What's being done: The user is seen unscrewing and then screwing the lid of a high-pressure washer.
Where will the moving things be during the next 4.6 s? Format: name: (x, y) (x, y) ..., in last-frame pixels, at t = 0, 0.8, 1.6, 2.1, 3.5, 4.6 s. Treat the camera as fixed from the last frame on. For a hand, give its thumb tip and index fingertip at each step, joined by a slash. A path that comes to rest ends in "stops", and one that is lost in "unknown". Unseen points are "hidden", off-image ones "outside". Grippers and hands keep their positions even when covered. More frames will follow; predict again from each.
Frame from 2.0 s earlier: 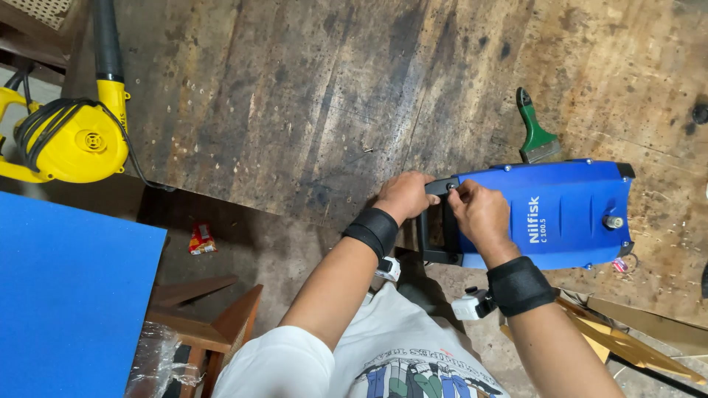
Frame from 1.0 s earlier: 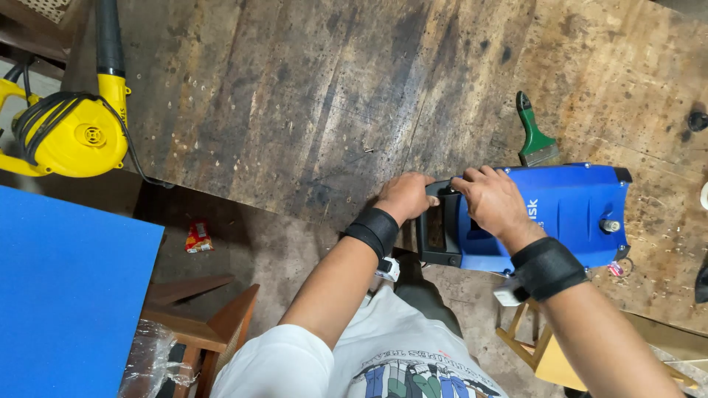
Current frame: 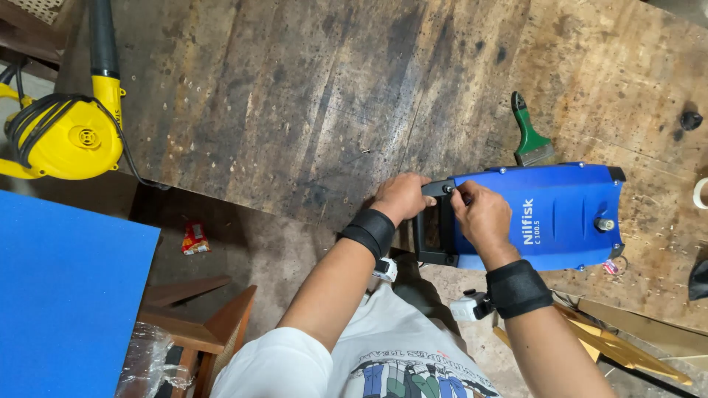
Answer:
small metal hex key: (454, 189) (454, 186) (458, 197) (455, 193) (467, 194) (458, 195)
right hand: (453, 191)/(458, 192) (470, 193)/(459, 182) (462, 199)/(464, 197) (453, 194)/(458, 193) (474, 193)/(477, 192) (461, 198)/(467, 195)

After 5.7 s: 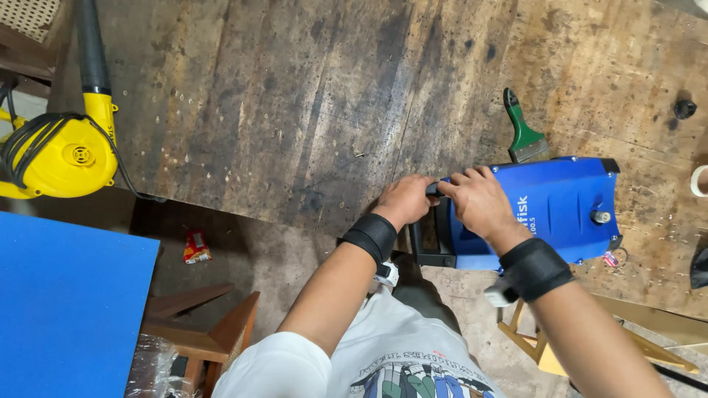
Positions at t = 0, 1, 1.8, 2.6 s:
small metal hex key: hidden (466, 204) (451, 189) (443, 183)
right hand: (456, 202)/(442, 189) (465, 205)/(471, 205) (449, 191)/(455, 191) (452, 195)/(445, 182)

